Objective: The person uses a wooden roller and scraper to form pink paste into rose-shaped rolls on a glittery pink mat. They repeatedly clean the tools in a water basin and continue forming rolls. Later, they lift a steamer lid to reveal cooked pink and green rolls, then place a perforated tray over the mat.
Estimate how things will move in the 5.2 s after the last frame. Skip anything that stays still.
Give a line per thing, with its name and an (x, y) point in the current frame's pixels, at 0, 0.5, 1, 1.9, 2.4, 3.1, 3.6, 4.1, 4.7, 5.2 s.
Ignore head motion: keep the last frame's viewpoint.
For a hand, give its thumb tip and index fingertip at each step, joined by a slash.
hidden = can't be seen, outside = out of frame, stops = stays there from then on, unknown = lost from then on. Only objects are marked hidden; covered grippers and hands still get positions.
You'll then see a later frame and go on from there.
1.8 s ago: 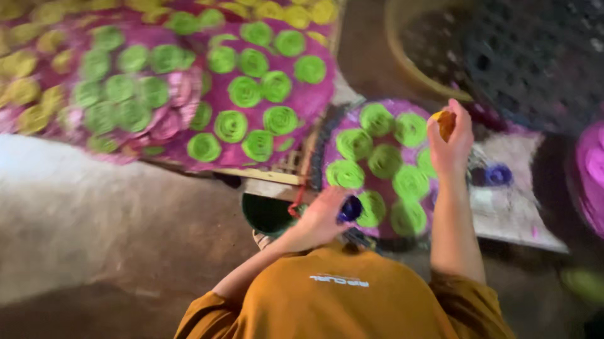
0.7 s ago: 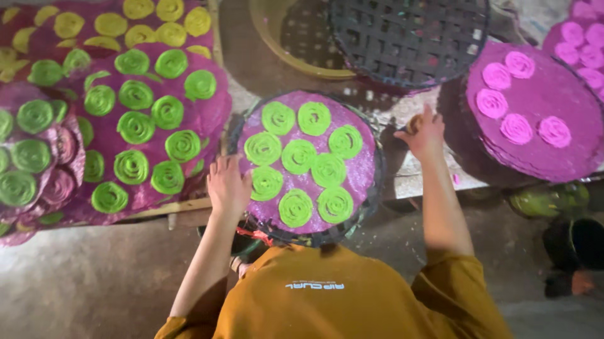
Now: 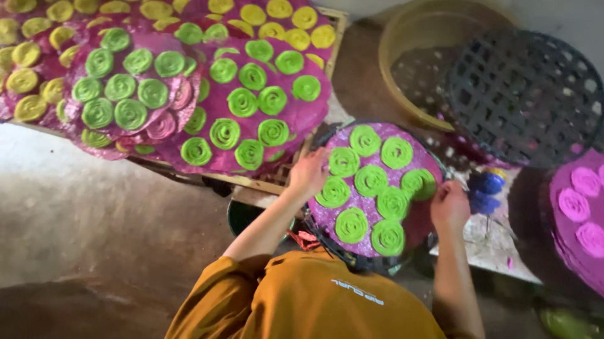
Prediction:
pink mat with green rolls: (374, 188) (348, 135) (254, 47) stops
black woven tray with green string: (368, 265) (368, 265) (368, 265) (480, 89) (538, 60) (538, 60) (538, 60) (520, 87) (504, 47) (482, 61)
small reddish-brown cup: hidden hidden hidden (336, 201) (336, 201) (337, 184) (395, 186) (465, 189) (457, 186) (465, 192)
small magenta cup: hidden hidden hidden hidden (397, 120) (399, 158) (401, 193) (479, 183) (440, 173) (440, 173)
small grey-brown cup: hidden hidden hidden hidden (424, 197) (414, 185) hidden hidden hidden hidden
left hand: (323, 165)/(327, 149) (277, 104)/(286, 102) (221, 110)/(225, 108) (309, 136)/(308, 111) (329, 191)/(330, 163) (334, 205)/(344, 171) (385, 216)/(409, 164) (485, 78)/(471, 74) (425, 50)/(417, 53) (418, 52)/(407, 61)
right hand: (441, 187)/(444, 188) (415, 95)/(418, 92) (405, 118)/(411, 105) (520, 182)/(530, 175) (467, 130)/(480, 129) (406, 190)/(421, 172) (381, 206)/(402, 180) (446, 185)/(485, 174) (442, 192)/(488, 176) (452, 183)/(481, 171)

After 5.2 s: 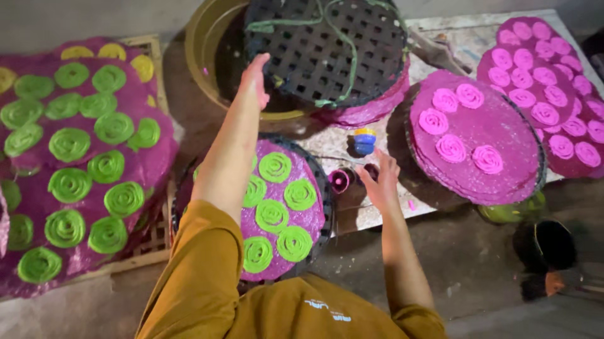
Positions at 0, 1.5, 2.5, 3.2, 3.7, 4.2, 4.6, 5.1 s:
pink mat with green rolls: (264, 209) (271, 210) (37, 177) stops
small magenta cup: (339, 181) hidden (317, 192) (319, 186) stops
black woven bamboo tray: (326, 207) (326, 207) (326, 207) (219, 196) (329, 31) (313, 50) stops
small dark blue cup: hidden hidden hidden hidden (169, 216) (177, 213) (275, 253) (287, 218)
small dark blue cup: hidden hidden hidden hidden (249, 143) (249, 143) (267, 129) (294, 218)
small purple-blue cup: hidden hidden hidden hidden (266, 258) (266, 258) (274, 259) (285, 221)
left hand: (266, 54)/(265, 63) (204, 193)/(202, 188) (146, 262)/(139, 251) (139, 260)/(132, 244) (176, 210)/(166, 194) (193, 214)/(169, 198) (278, 269)/(281, 236) (289, 236)/(269, 188)
right hand: (357, 170)/(375, 148) (313, 179)/(316, 173) (302, 187)/(306, 175) (328, 195)/(332, 179) (391, 55)/(400, 50) (309, 129)/(316, 113) (259, 129)/(268, 114) (290, 229)/(287, 199)

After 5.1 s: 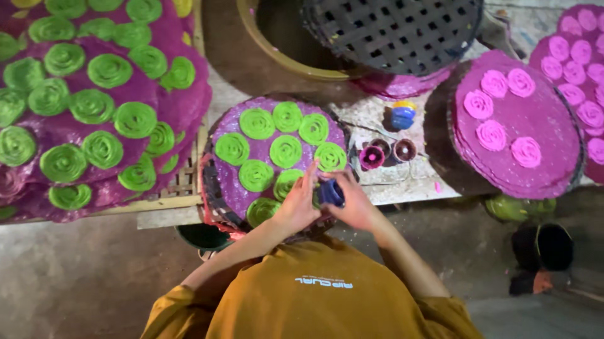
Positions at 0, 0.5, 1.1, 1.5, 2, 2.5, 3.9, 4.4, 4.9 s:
black woven tray with green string: (383, 15) (383, 15) (383, 15) (383, 15) (383, 15) (383, 15) (383, 15) (383, 15) (364, 21)
black woven bamboo tray: (394, 19) (394, 19) (394, 19) (394, 19) (394, 19) (394, 19) (394, 19) (394, 19) (410, 14)
pink mat with green rolls: (278, 162) (278, 162) (279, 176) (280, 181) (183, 162) (106, 95) stops
small dark blue cup: (334, 193) (360, 123) (388, 109) stops
black woven tray with red string: (215, 193) (215, 193) (215, 193) (215, 193) (215, 193) (272, 170) (404, 172) (487, 156) (507, 87)
left hand: (328, 211)/(313, 160) (226, 182)/(203, 160) (238, 182)/(218, 166) (241, 183)/(233, 167) (134, 160)/(119, 138) (159, 216)/(156, 206) (339, 247)/(321, 225) (403, 186)/(382, 159) (433, 88)/(418, 74)
right hand: (328, 204)/(329, 173) (347, 129)/(358, 112) (332, 135)/(336, 132) (332, 132)/(336, 127) (268, 65)/(270, 63) (301, 171)/(309, 157) (458, 246)/(474, 232) (546, 215)/(554, 199) outside

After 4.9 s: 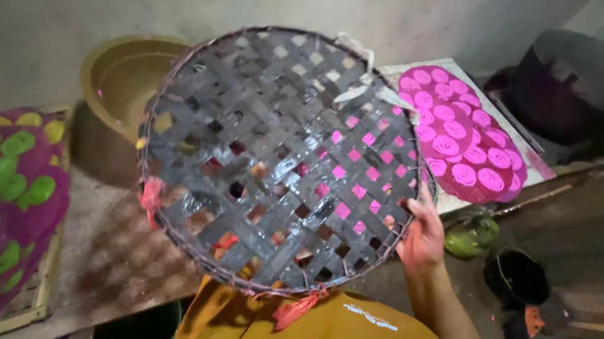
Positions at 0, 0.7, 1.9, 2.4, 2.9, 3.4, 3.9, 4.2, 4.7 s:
black woven tray with green string: (128, 124) (162, 125) hidden hidden hidden hidden hidden hidden hidden
black woven bamboo tray: (197, 104) (222, 98) (194, 101) stops
black woven tray with red string: (279, 160) (534, 106) hidden (374, 135) (360, 187) (372, 166) stops
tray of pink mats with five pink rolls: (368, 169) (368, 169) (389, 166) (112, 337) (145, 277) (184, 234) (232, 211) stops
pink mat with many pink rolls: (436, 127) (436, 127) (436, 127) (436, 127) (436, 127) (436, 127) (401, 130) (397, 143) (394, 146)
left hand: (234, 169)/(228, 156) (217, 136)/(218, 144) (328, 199)/(317, 184) outside outside (217, 241)/(209, 236) (403, 107)/(402, 97) (398, 102)/(387, 98) (401, 103)/(393, 102)
right hand: (415, 203)/(415, 174) (602, 192)/(597, 180) (580, 176)/(575, 158) (436, 184)/(433, 169) (410, 225)/(413, 213) (453, 217)/(451, 212) (468, 133)/(467, 132) (462, 131)/(466, 133) (469, 114)/(469, 112)

